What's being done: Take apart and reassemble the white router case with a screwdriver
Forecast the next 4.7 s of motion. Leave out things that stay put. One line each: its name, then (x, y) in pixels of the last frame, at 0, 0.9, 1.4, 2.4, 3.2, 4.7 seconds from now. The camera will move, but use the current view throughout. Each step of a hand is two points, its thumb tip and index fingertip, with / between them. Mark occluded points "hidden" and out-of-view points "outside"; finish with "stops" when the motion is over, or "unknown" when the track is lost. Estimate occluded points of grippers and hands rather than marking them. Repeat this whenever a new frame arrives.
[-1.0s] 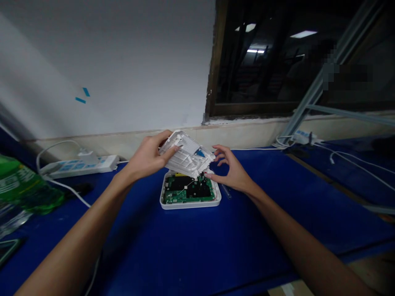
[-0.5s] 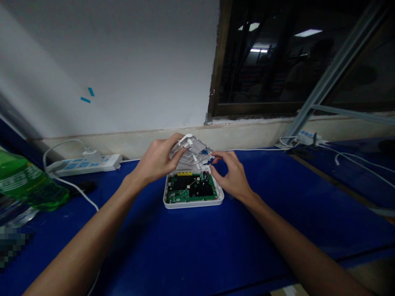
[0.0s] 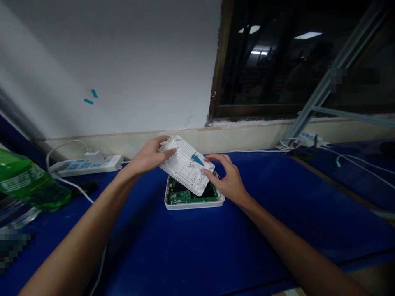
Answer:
white router cover panel: (187, 165) (187, 172) (186, 174) (185, 170) (186, 167) (185, 176)
left hand: (178, 151)/(177, 142) (181, 160)/(180, 153) (180, 162)/(180, 156) (178, 158)/(177, 150) (181, 155)/(179, 145) (182, 159)/(175, 155)
right hand: (207, 169)/(207, 158) (201, 169)/(196, 155) (201, 172)/(195, 156) (199, 167)/(198, 168) (202, 164)/(199, 157) (199, 174)/(194, 169)

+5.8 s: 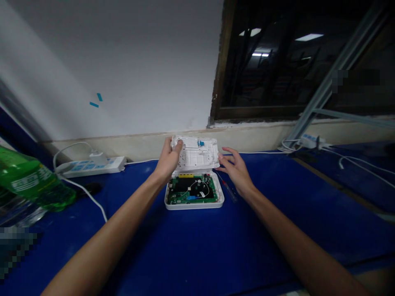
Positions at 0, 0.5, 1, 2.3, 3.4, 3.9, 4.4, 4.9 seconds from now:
white router cover panel: (196, 154) (247, 165) (250, 177) (245, 180) stops
small screwdriver with clear and red handle: (227, 187) (227, 187) (227, 187) (227, 187) (229, 188) (227, 175) (232, 175) (224, 180)
left hand: (182, 141)/(180, 140) (222, 190)/(219, 168) (220, 207)/(223, 174) (192, 209)/(203, 175) (194, 209)/(205, 176) (197, 213)/(204, 176) (196, 214)/(204, 174) (194, 215)/(202, 176)
right hand: (220, 154)/(222, 148) (252, 152)/(252, 152) (258, 166)/(257, 163) (222, 173)/(224, 172) (227, 187)/(229, 183) (224, 172)/(223, 166) (229, 180)/(223, 179) (226, 182)/(223, 183)

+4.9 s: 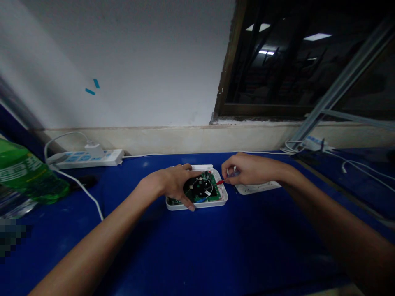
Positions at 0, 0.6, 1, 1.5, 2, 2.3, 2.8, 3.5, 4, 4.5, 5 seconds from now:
small screwdriver with clear and red handle: (227, 178) (225, 178) (231, 178) (229, 185) (236, 188) (238, 190) (250, 184) hidden hidden hidden (232, 198)
left hand: (194, 214)/(204, 173) (194, 213)/(205, 174) (193, 212)/(205, 174) (192, 211)/(205, 172) (190, 204)/(209, 174) (195, 203)/(210, 171) (195, 202)/(207, 170) (195, 202)/(201, 174) (193, 202)/(194, 180) (193, 201)/(193, 180) (193, 201)/(195, 177)
right hand: (229, 181)/(226, 182) (225, 186)/(224, 184) (230, 183)/(234, 186) (230, 189)/(229, 191) (232, 192)/(232, 193) (233, 193)/(233, 194) (246, 183)/(243, 185) (224, 181)/(217, 180) (211, 196)/(204, 197) (211, 197)/(210, 200) (222, 183)/(218, 178)

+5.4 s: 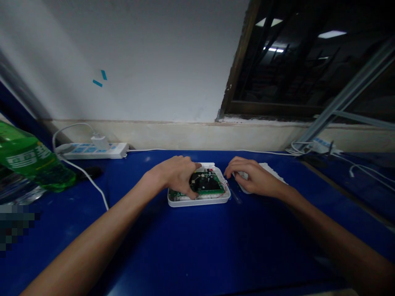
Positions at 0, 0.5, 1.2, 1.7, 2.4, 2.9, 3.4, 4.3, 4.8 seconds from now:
green circuit board: (200, 183) (200, 183) (201, 185) (200, 183) (202, 176) (206, 167) (204, 162) (195, 180) (196, 179)
right hand: (236, 175)/(227, 179) (209, 178)/(207, 172) (211, 173)/(209, 168) (211, 174)/(211, 168) (210, 188)/(204, 160) (216, 171)/(220, 160) (217, 169)/(226, 163) (201, 201)/(197, 176) (209, 201)/(201, 164)

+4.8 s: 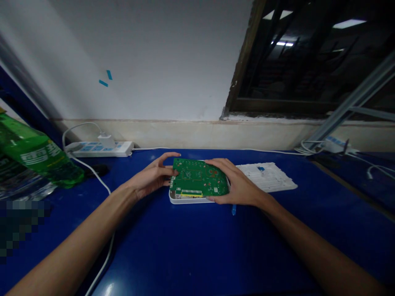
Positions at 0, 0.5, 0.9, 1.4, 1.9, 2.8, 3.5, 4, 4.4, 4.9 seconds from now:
green circuit board: (199, 178) (199, 177) (201, 175) (201, 169) (195, 175) (197, 181) (199, 182) stops
left hand: (178, 173)/(180, 155) (170, 160)/(176, 152) (179, 177)/(192, 170) (186, 170)/(186, 167) (188, 164)/(186, 164) (189, 170)/(189, 172) (184, 169)/(179, 164) (186, 197)/(189, 165) stops
right hand: (212, 200)/(205, 163) (212, 198)/(210, 156) (214, 196)/(212, 155) (232, 167)/(212, 162) (222, 162)/(217, 155) (214, 171)/(210, 168) (216, 172)/(215, 170) (216, 171)/(215, 170) (216, 170)/(215, 169) (216, 171)/(215, 166)

